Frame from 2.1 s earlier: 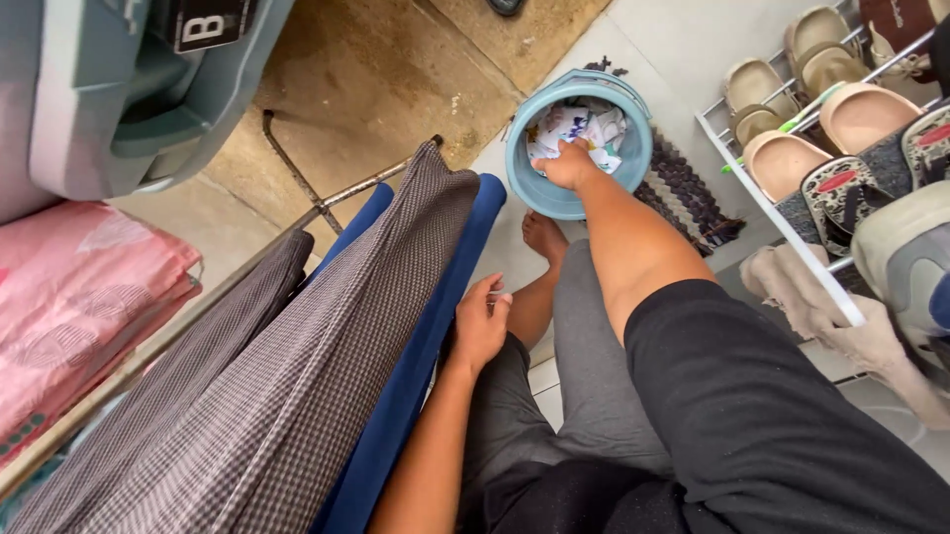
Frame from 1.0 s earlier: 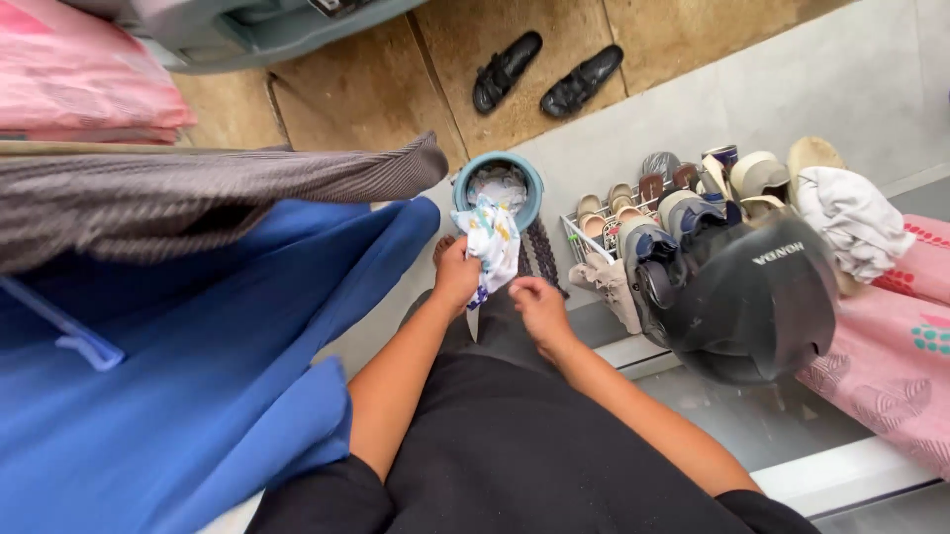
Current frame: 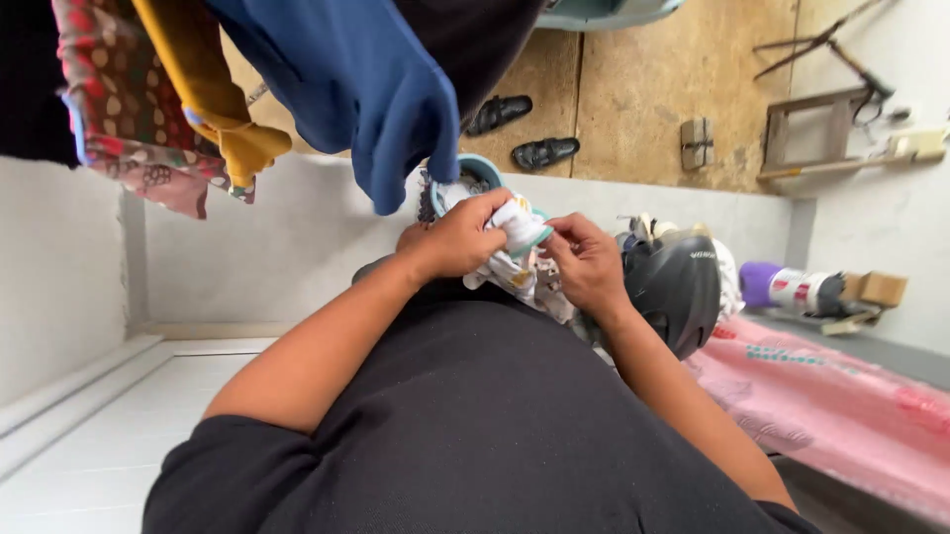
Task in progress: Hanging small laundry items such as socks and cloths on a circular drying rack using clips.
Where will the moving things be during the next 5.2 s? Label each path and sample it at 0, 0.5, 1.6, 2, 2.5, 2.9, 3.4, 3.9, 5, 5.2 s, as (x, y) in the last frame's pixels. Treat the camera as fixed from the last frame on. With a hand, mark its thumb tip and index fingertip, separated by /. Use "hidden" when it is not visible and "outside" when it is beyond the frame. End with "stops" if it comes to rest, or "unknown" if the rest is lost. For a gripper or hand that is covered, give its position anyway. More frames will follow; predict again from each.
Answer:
white patterned baby garment with teal trim: (512, 242) (562, 206) (597, 237) (548, 224) (544, 212) (549, 205) (548, 189) (542, 190) (541, 179) (544, 175)
left hand: (506, 236)/(512, 221) (505, 174)/(513, 162) (561, 201)/(563, 202) (546, 185)/(551, 185) (525, 204)/(522, 208) (536, 214)/(526, 207) (535, 203)/(540, 185) (553, 213)/(542, 191) (540, 198)/(543, 177) (538, 185)/(538, 166)
right hand: (546, 232)/(543, 224) (616, 178)/(617, 197) (687, 169)/(674, 184) (545, 228)/(560, 224) (550, 220)/(557, 196) (546, 214)/(563, 215) (545, 191)/(569, 186) (563, 197)/(562, 187) (555, 187)/(563, 186) (559, 181)/(569, 165)

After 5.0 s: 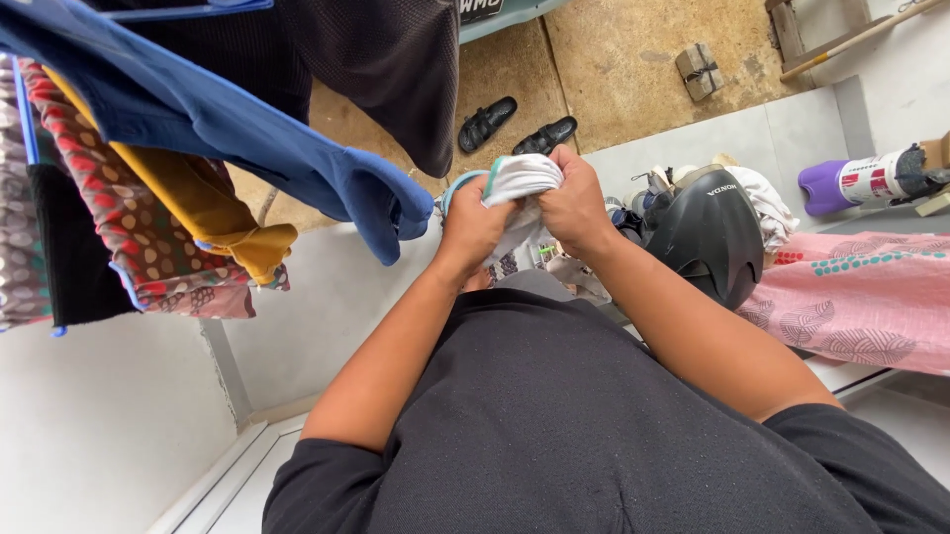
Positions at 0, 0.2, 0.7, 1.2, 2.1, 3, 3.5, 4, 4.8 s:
white patterned baby garment with teal trim: (520, 182) (518, 179) (526, 206) (541, 203) (536, 218) (520, 193) (545, 225) (536, 211) (534, 212)
left hand: (523, 200)/(520, 180) (516, 190)/(509, 173) (520, 171)/(523, 162) (481, 161)/(493, 172) (531, 178)/(539, 180) (457, 186)/(442, 178) (540, 202)/(543, 205) (528, 192)/(539, 184) (543, 195)/(542, 194)
right hand: (536, 184)/(544, 180) (534, 179)/(539, 161) (531, 229)/(512, 208) (580, 176)/(550, 167) (546, 248)/(543, 240) (574, 185)/(576, 172) (561, 221)/(567, 216) (543, 203)/(543, 211) (548, 195)/(543, 188)

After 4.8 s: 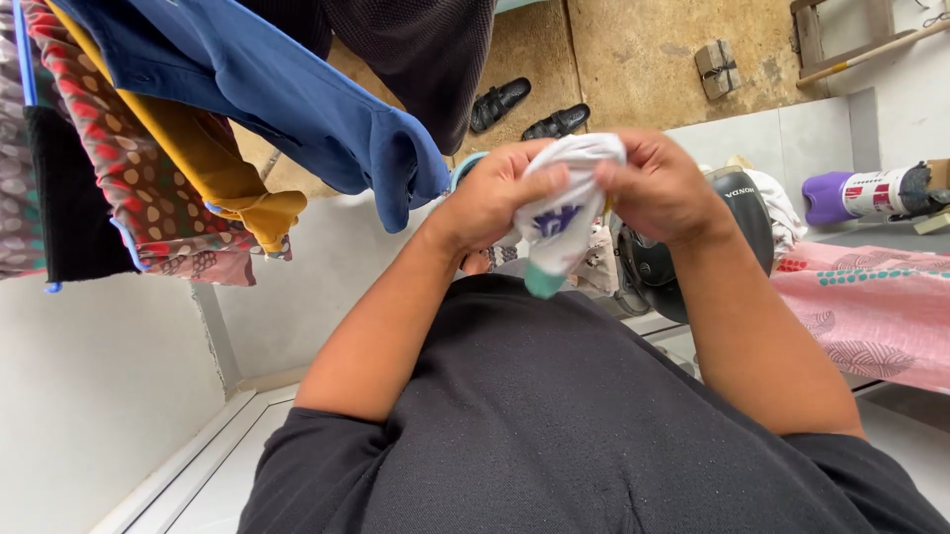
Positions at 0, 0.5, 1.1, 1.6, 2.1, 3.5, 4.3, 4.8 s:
white patterned baby garment with teal trim: (563, 200) (567, 196) (560, 184) (552, 178) (531, 191) (539, 207) (565, 172) (528, 184)
left hand: (575, 183)/(574, 182) (582, 183)/(587, 190) (553, 207)/(574, 165) (548, 181)/(536, 185) (525, 172)/(511, 182) (521, 181)/(523, 174) (492, 184)/(456, 190) (453, 141)/(455, 146)
right hand: (579, 183)/(574, 175) (596, 184)/(591, 160) (576, 192)/(567, 161) (553, 189)/(568, 184) (572, 172)/(572, 168) (588, 176)/(562, 163) (635, 145)/(649, 136) (629, 190)/(626, 177)

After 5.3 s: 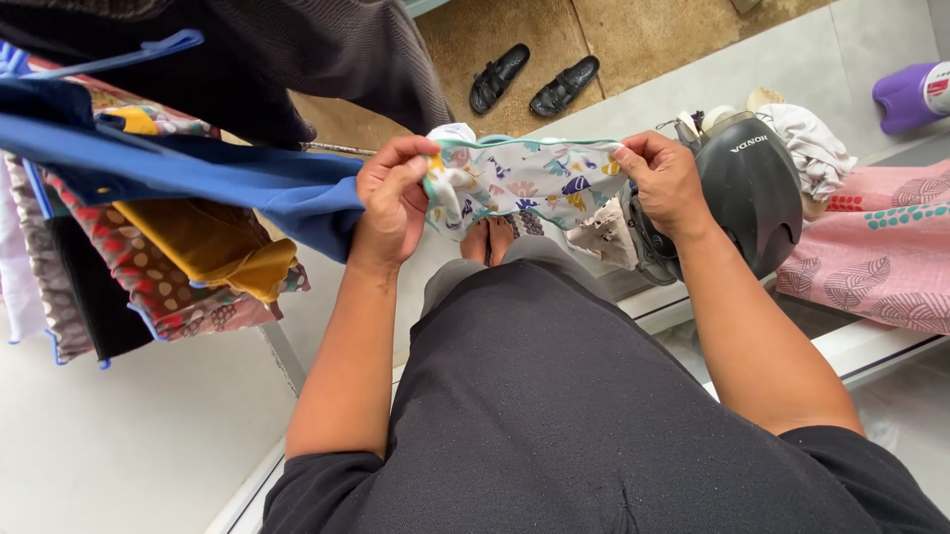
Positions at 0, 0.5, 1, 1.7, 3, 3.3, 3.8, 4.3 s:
white patterned baby garment with teal trim: (522, 178) (573, 142) (579, 180) (586, 183) (566, 207) (560, 215) (560, 218) (552, 193)
left hand: (423, 159)/(428, 151) (522, 155)/(518, 152) (524, 179)/(520, 185) (559, 192)/(561, 196) (565, 194)/(562, 207) (569, 199)/(569, 209) (561, 211)/(565, 209) (547, 189)/(549, 181)
right hand: (616, 151)/(614, 150) (610, 150)/(619, 161) (620, 161)/(614, 153) (599, 189)/(592, 158) (578, 213)/(578, 195) (573, 215)/(575, 185) (556, 210)/(556, 187) (567, 211)/(567, 162)

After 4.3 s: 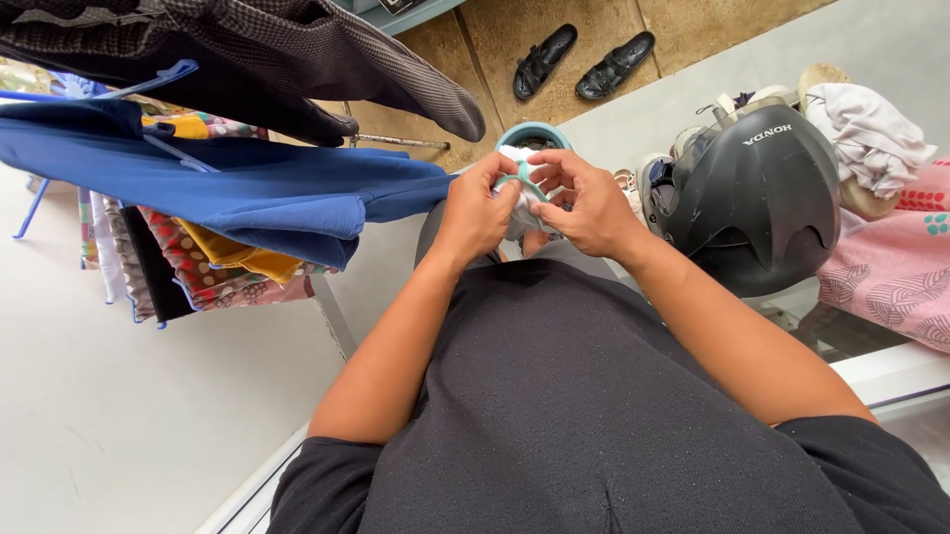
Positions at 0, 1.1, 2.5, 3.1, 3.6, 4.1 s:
white patterned baby garment with teal trim: (520, 190) (506, 187) (561, 189) (561, 189) (562, 191) (555, 200)
left hand: (516, 186)/(520, 178) (518, 197)/(494, 176) (562, 194)/(540, 146) (565, 200)/(559, 156) (564, 200)/(561, 158) (549, 199)/(534, 162)
right hand: (533, 209)/(533, 160) (529, 209)/(527, 199) (582, 207)/(580, 191) (575, 200)/(569, 192) (569, 205)/(575, 199) (572, 215)/(572, 182)

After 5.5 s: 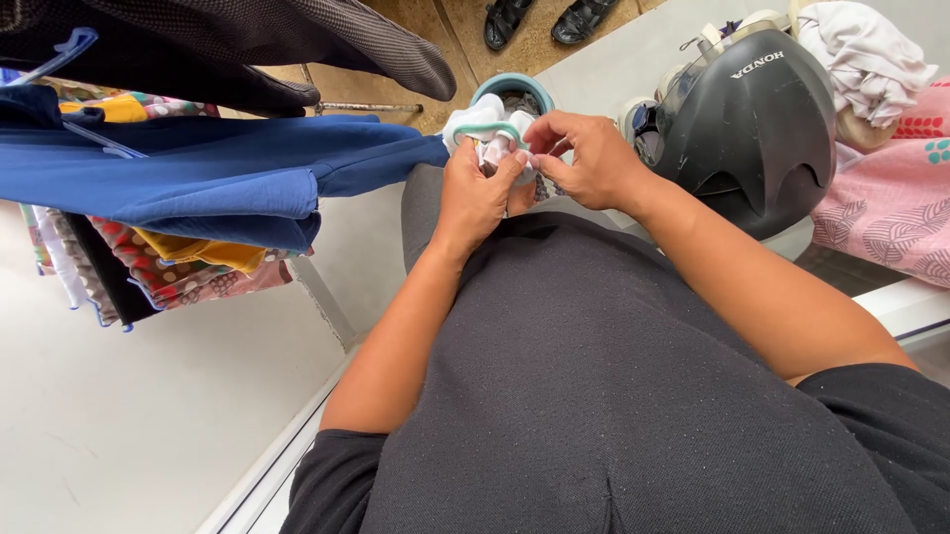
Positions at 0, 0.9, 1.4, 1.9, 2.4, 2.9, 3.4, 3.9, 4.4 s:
white patterned baby garment with teal trim: (490, 136) (478, 146) (475, 141) (474, 149) (492, 152) stops
left hand: (516, 153)/(501, 148) (490, 171)/(474, 147) (484, 162)/(464, 143) (485, 164)/(456, 150) (482, 151)/(470, 151) (517, 166)/(471, 147) (516, 167)/(478, 149) (511, 169)/(482, 142) (513, 175)/(487, 153)
right hand: (533, 159)/(529, 148) (525, 148)/(525, 142) (514, 169)/(515, 164) (519, 166)/(518, 166) (527, 159)/(528, 144) (537, 156)/(537, 150) (532, 170)/(527, 164) (528, 165)/(525, 142) (529, 175)/(521, 149)

